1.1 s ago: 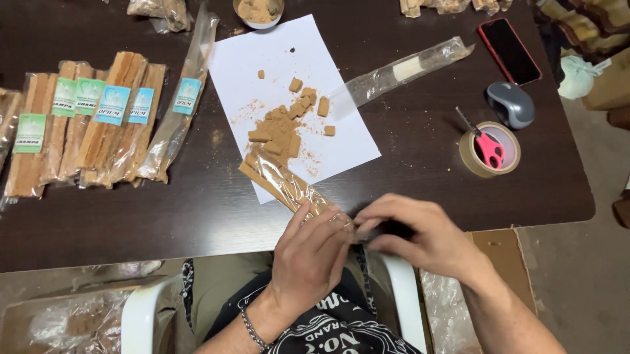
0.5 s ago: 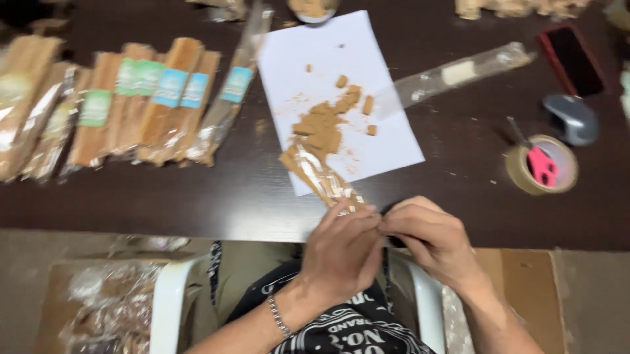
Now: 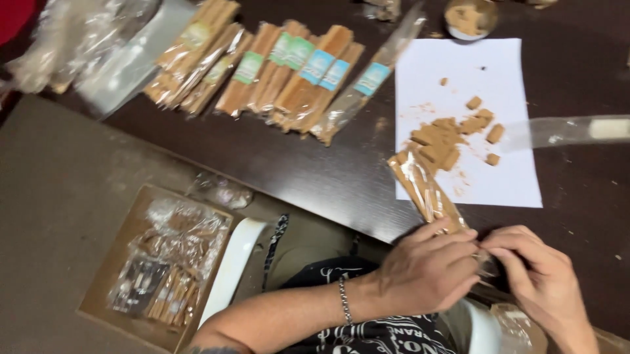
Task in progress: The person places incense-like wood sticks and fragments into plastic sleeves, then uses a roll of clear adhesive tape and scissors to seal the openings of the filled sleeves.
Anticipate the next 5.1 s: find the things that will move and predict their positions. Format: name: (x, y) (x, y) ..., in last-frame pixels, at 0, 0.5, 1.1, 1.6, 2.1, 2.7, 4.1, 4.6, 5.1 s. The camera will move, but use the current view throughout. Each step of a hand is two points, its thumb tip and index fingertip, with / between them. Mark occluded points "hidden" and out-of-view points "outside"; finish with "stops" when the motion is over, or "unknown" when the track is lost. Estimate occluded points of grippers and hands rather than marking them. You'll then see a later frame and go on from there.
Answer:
clear plastic sleeve of incense sticks without label: (436, 205) (436, 202) (447, 213) (451, 216) stops
roll of clear adhesive tape: outside outside outside outside outside outside (413, 341) outside outside
left hand: (481, 272)/(477, 263) (482, 270)/(474, 257) (465, 245)/(496, 239) (499, 270)/(548, 277) (547, 329)/(570, 322) (580, 351)/(573, 342) (411, 309)/(413, 317) (391, 306)/(377, 324) outside
right hand: (498, 248)/(484, 250) (499, 235)/(487, 241) (538, 238)/(519, 243) outside outside outside (393, 352)/(400, 351) outside outside

